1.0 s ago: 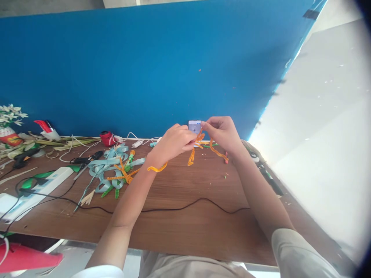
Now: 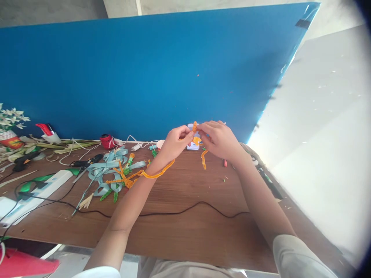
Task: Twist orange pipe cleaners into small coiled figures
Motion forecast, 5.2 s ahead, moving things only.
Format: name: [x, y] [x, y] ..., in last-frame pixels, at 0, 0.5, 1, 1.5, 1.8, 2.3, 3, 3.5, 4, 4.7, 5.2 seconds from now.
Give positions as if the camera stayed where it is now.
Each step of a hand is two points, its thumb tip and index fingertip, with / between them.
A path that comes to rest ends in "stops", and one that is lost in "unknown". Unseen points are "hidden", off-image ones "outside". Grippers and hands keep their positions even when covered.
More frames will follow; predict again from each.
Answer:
orange pipe cleaner figure: [196, 137] [195, 138] [191, 148] [189, 159] [185, 145] [187, 152] [194, 144] [194, 148] [193, 140] [189, 148] [185, 136]
left hand: [197, 132]/[192, 139] [196, 136]/[191, 142] [194, 141]/[192, 146] [194, 154]/[190, 158] [190, 137]/[186, 142] [194, 147]/[190, 150] [198, 141]/[195, 140] [198, 138]/[195, 143] [192, 131]/[187, 137] [198, 142]/[192, 146] [189, 129]/[185, 134]
right hand: [202, 133]/[198, 135] [200, 137]/[199, 142] [197, 141]/[197, 147] [199, 139]/[200, 145] [198, 144]/[200, 153] [202, 131]/[205, 139] [203, 133]/[194, 131] [199, 137]/[195, 137] [200, 138]/[199, 144] [202, 140]/[201, 146] [203, 150]/[209, 159]

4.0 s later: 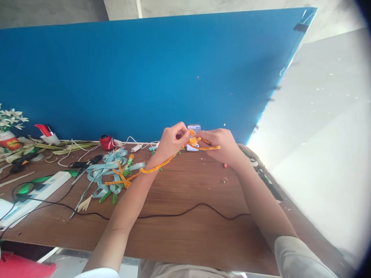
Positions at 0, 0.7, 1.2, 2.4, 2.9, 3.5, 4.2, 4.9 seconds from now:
orange pipe cleaner figure: [193, 141] [189, 149] [185, 138] [193, 149] [194, 158] [192, 156] [188, 138] [190, 148]
left hand: [192, 133]/[187, 139] [198, 143]/[192, 147] [189, 131]/[185, 136] [202, 140]/[199, 144] [205, 149]/[200, 150] [204, 148]/[197, 151] [191, 125]/[187, 134] [193, 134]/[187, 142]
right hand: [200, 140]/[199, 145] [202, 141]/[201, 148] [203, 152]/[209, 161] [206, 134]/[199, 134] [202, 135]/[203, 139] [205, 141]/[202, 143] [196, 137]/[197, 141] [198, 135]/[199, 140]

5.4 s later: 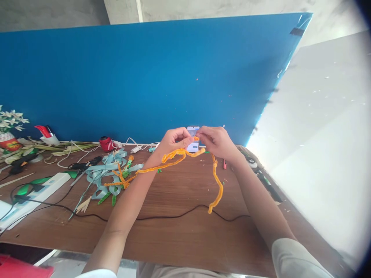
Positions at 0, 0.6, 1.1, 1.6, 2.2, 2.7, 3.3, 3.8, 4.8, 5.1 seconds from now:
orange pipe cleaner figure: [187, 152] [192, 157] [188, 151] [184, 162] [181, 141] [187, 151] [186, 141] [190, 143] [176, 150] [169, 154]
left hand: [196, 138]/[190, 143] [202, 145]/[194, 150] [195, 139]/[189, 144] [197, 158]/[189, 159] [186, 135]/[185, 140] [196, 140]/[195, 146] [190, 133]/[189, 137] [191, 136]/[190, 139] [179, 138]/[177, 143] [175, 142]/[171, 148]
right hand: [198, 135]/[198, 140] [207, 131]/[206, 135] [202, 135]/[202, 141] [202, 133]/[203, 138] [209, 129]/[208, 135] [202, 137]/[195, 134] [204, 133]/[198, 135] [229, 121]/[224, 125] [186, 139]/[186, 144] [192, 141]/[190, 147]

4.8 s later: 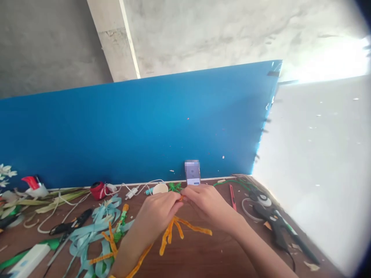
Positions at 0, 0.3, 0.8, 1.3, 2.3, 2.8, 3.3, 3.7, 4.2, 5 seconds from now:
orange pipe cleaner figure: [175, 218] [167, 228] [175, 217] [179, 220] [182, 225] [170, 213] [182, 219] [182, 224] stops
left hand: [177, 200]/[176, 205] [173, 211]/[169, 216] [176, 206]/[177, 209] [178, 212]/[175, 215] [186, 212]/[186, 222] [181, 203]/[182, 217] [185, 207]/[187, 211] [178, 212]/[185, 208] [179, 211]/[182, 208] [186, 209]/[189, 208]
right hand: [185, 199]/[186, 203] [193, 205]/[192, 210] [195, 202]/[191, 197] [195, 204]/[191, 205] [197, 206]/[190, 210] [196, 204]/[186, 203] [196, 206]/[190, 211] [189, 214]/[194, 220] [188, 210]/[191, 217] [189, 211]/[194, 215]

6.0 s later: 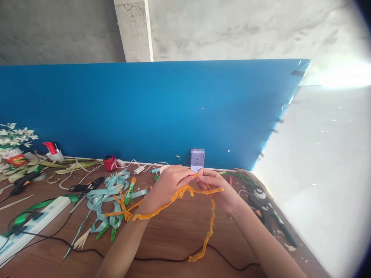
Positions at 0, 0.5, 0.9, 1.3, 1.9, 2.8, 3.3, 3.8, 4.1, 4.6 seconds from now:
orange pipe cleaner figure: [190, 188] [187, 188] [187, 188] [189, 193] [187, 190] [186, 185] [188, 194] [187, 196] [187, 189] [189, 192]
left hand: [195, 177]/[196, 179] [192, 177]/[193, 178] [192, 177]/[193, 178] [194, 180]/[190, 186] [198, 182]/[190, 191] [193, 174]/[191, 184] [195, 182]/[191, 191] [191, 180]/[184, 190] [191, 176]/[188, 183] [192, 177]/[191, 181]
right hand: [198, 176]/[201, 183] [195, 178]/[199, 185] [196, 178]/[199, 185] [198, 176]/[199, 185] [199, 179]/[198, 181] [201, 176]/[194, 174] [200, 182]/[197, 184] [195, 179]/[199, 185] [196, 174]/[195, 179] [200, 175]/[196, 179]

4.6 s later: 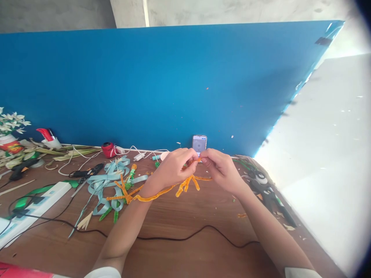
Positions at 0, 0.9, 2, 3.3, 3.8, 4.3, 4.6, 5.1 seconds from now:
orange pipe cleaner figure: [191, 177] [189, 172] [190, 173] [197, 177] [194, 167] [193, 173] [196, 174] [192, 165]
left hand: [195, 161]/[194, 166] [197, 161]/[194, 162] [197, 165]/[196, 164] [191, 163]/[188, 169] [193, 162]/[192, 170] [195, 166]/[187, 173] [193, 163]/[189, 168] [193, 159]/[187, 168]
right hand: [203, 159]/[199, 163] [201, 159]/[199, 163] [203, 158]/[204, 162] [198, 162]/[206, 169] [203, 162]/[198, 158] [202, 163]/[197, 164] [199, 164]/[205, 170] [200, 162]/[200, 166]

